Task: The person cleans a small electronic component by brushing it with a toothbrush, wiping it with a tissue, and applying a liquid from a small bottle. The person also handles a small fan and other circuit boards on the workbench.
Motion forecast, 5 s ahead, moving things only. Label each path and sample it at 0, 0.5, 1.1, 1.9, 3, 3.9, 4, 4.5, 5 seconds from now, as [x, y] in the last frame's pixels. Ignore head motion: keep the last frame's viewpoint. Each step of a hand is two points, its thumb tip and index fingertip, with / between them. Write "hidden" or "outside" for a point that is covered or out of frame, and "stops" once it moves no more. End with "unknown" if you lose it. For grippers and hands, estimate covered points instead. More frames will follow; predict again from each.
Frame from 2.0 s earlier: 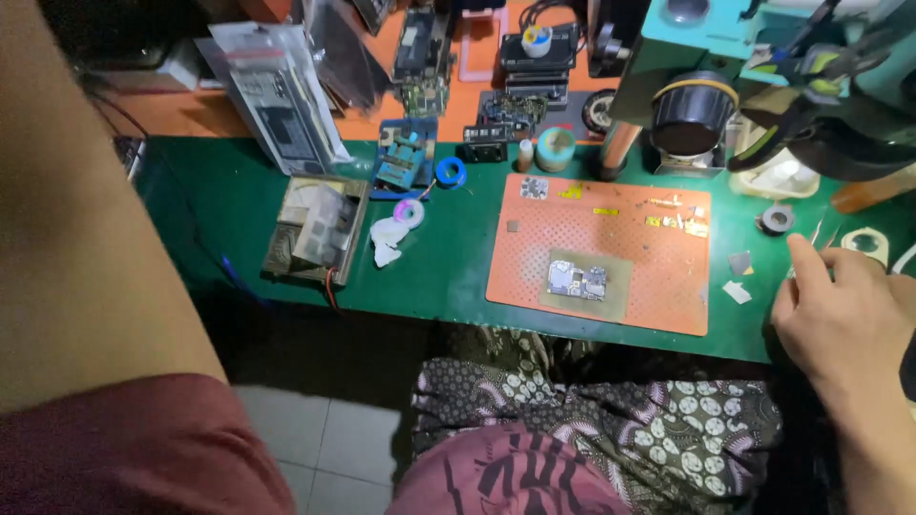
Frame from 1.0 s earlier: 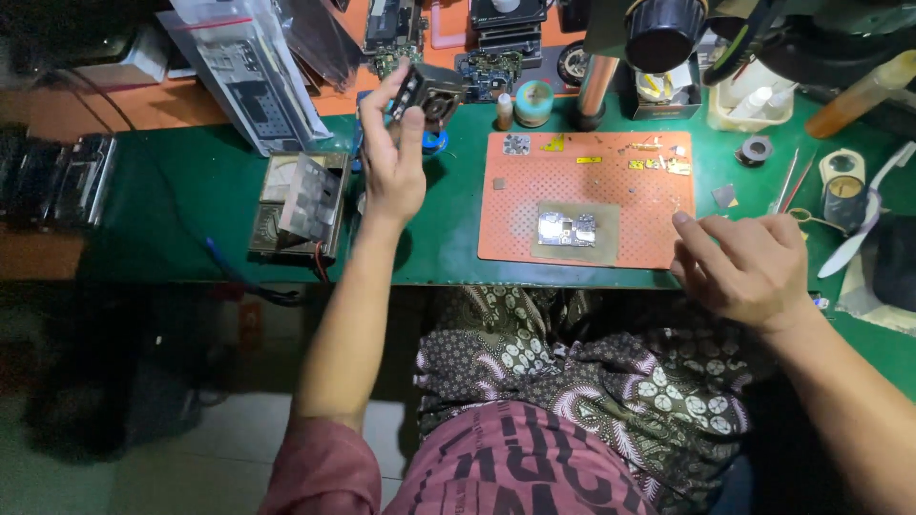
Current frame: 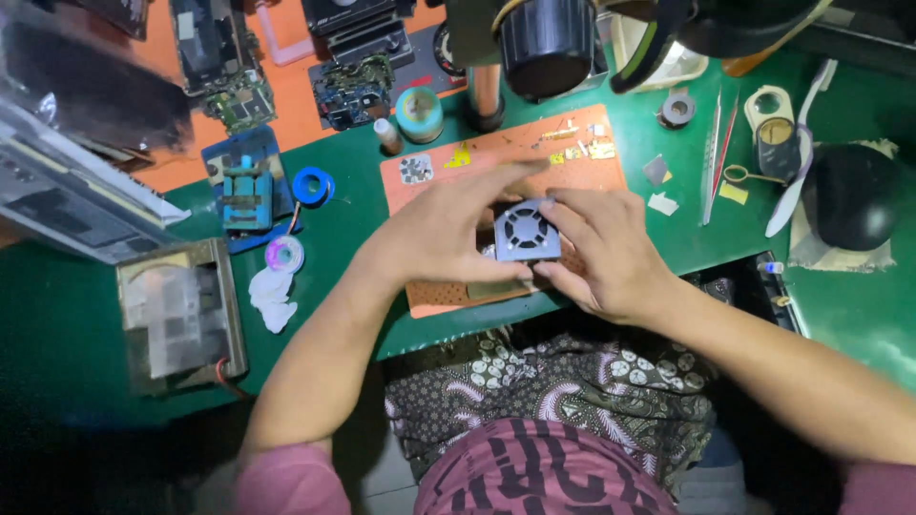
small black square fan unit: [525, 232] [517, 250] [519, 258] [515, 254] [518, 254] stops
left hand: [533, 275]/[547, 163] [532, 277]/[543, 181] [536, 284]/[552, 186] [532, 284]/[549, 185] [531, 284]/[542, 182] [526, 290]/[535, 187] stops
right hand: [532, 269]/[538, 201] [533, 268]/[531, 210] [544, 272]/[543, 207] [545, 272]/[544, 216] [525, 275]/[522, 216] [531, 277]/[532, 224] stops

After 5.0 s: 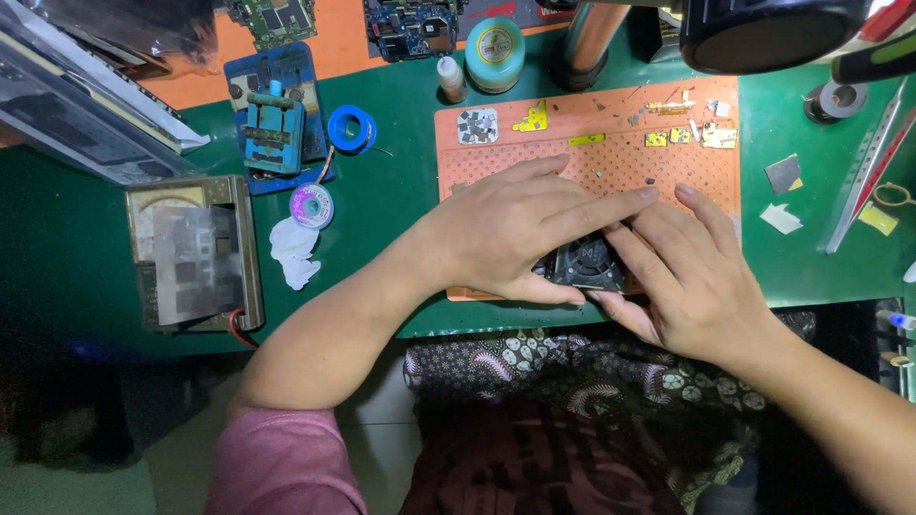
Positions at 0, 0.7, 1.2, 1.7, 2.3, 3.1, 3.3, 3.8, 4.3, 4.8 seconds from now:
small black square fan unit: [587, 260] [585, 260] [587, 261] [587, 260] [586, 262] [586, 262] [586, 262] [586, 262] [588, 258] [596, 233]
left hand: [587, 306]/[636, 194] [587, 305]/[636, 194] [585, 305]/[634, 197] [584, 305]/[634, 197] [586, 305]/[636, 197] [586, 305]/[637, 197] [587, 306]/[635, 197] [588, 306]/[638, 197] [586, 302]/[638, 190] [593, 278]/[630, 171]
right hand: [597, 294]/[615, 232] [598, 292]/[616, 233] [598, 292]/[616, 235] [597, 292]/[616, 233] [597, 293]/[617, 234] [597, 292]/[615, 232] [596, 292]/[614, 233] [598, 293]/[615, 234] [600, 291]/[618, 227] [857, 196]/[909, 235]

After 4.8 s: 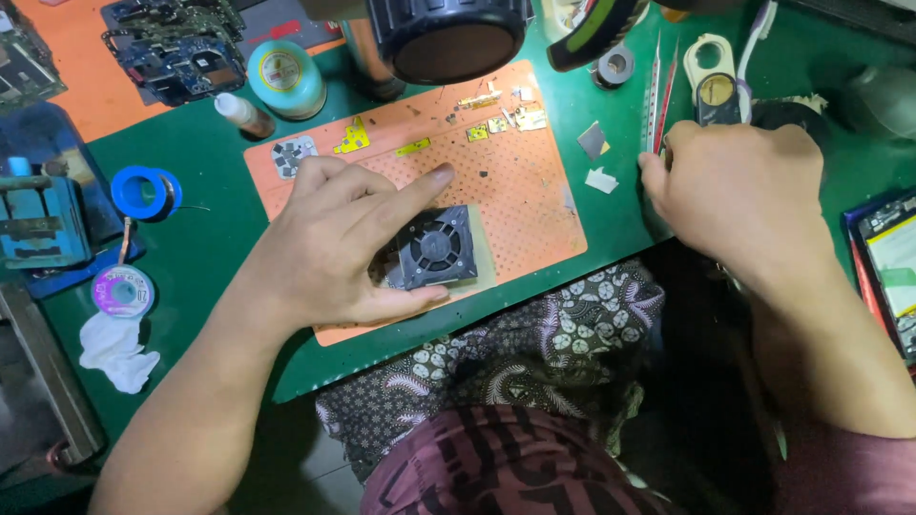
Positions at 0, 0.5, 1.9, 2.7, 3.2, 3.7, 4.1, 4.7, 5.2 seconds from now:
small black square fan unit: [435, 248] [433, 241] [436, 259] [442, 266] [449, 263] [450, 263] [448, 264] [440, 267] [440, 267]
left hand: [451, 289]/[443, 182] [453, 281]/[438, 172] [463, 296]/[452, 184] [461, 306]/[458, 190] stops
right hand: [655, 150]/[700, 175] [635, 176]/[669, 166] [453, 289]/[452, 231] [458, 297]/[452, 241] stops

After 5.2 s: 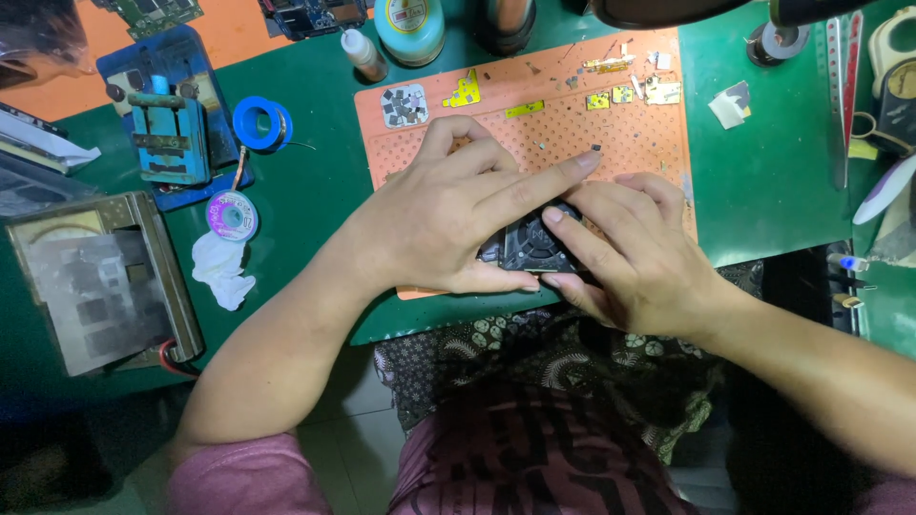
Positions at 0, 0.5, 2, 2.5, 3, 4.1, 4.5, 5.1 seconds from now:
left hand: [554, 284]/[579, 165] [556, 284]/[582, 166] [539, 279]/[578, 156] [535, 276]/[552, 154] [543, 271]/[565, 148] [523, 271]/[555, 159] [522, 273]/[556, 161] [516, 275]/[568, 152]

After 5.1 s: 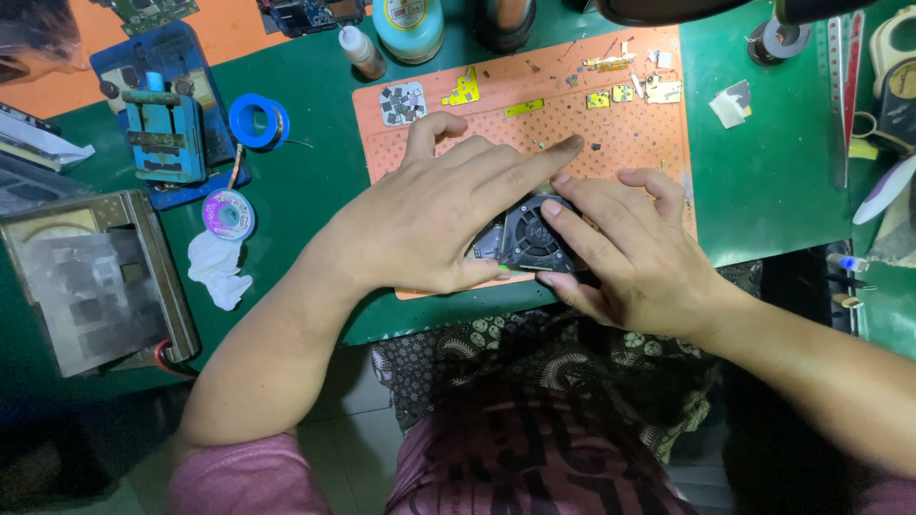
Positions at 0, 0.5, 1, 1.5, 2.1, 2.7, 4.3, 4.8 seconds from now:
small black square fan unit: [537, 235] [535, 236] [545, 244] [324, 236] [284, 52] [288, 89] stops
small phone circuit board: hidden hidden hidden [524, 252] [524, 252] [517, 233] [508, 241] [495, 247]
left hand: [516, 275]/[568, 151] [538, 275]/[580, 150] [535, 284]/[587, 174] [348, 259]/[329, 215] [311, 90]/[260, 51] [501, 247]/[482, 213] [508, 264]/[483, 216] [502, 274]/[478, 234]
right hand: [542, 274]/[549, 210] [544, 274]/[551, 212] [556, 283]/[572, 221] [594, 336]/[583, 244] [567, 264]/[570, 228] [549, 252]/[557, 208] unknown

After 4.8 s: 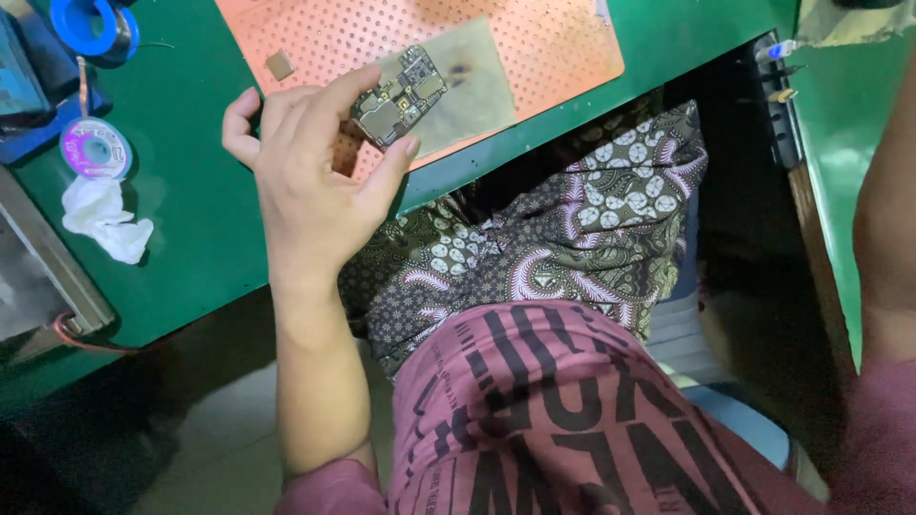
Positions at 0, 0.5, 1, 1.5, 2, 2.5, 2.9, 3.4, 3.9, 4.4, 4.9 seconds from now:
small phone circuit board: [398, 97] [383, 111] [390, 116] [387, 136] [429, 120] [436, 118] [440, 125] [448, 125] [442, 122] stops
white and purple toothbrush: hidden hidden [542, 128] [527, 163] [515, 169] [501, 168] [506, 177] [510, 176] [505, 165] [503, 172] [495, 171]
left hand: [419, 137]/[376, 88] [402, 145]/[357, 97] [409, 144]/[366, 97] [420, 157]/[350, 106] [452, 156]/[390, 134] [462, 149]/[403, 129] [463, 149]/[408, 129] [472, 151]/[413, 134] stops

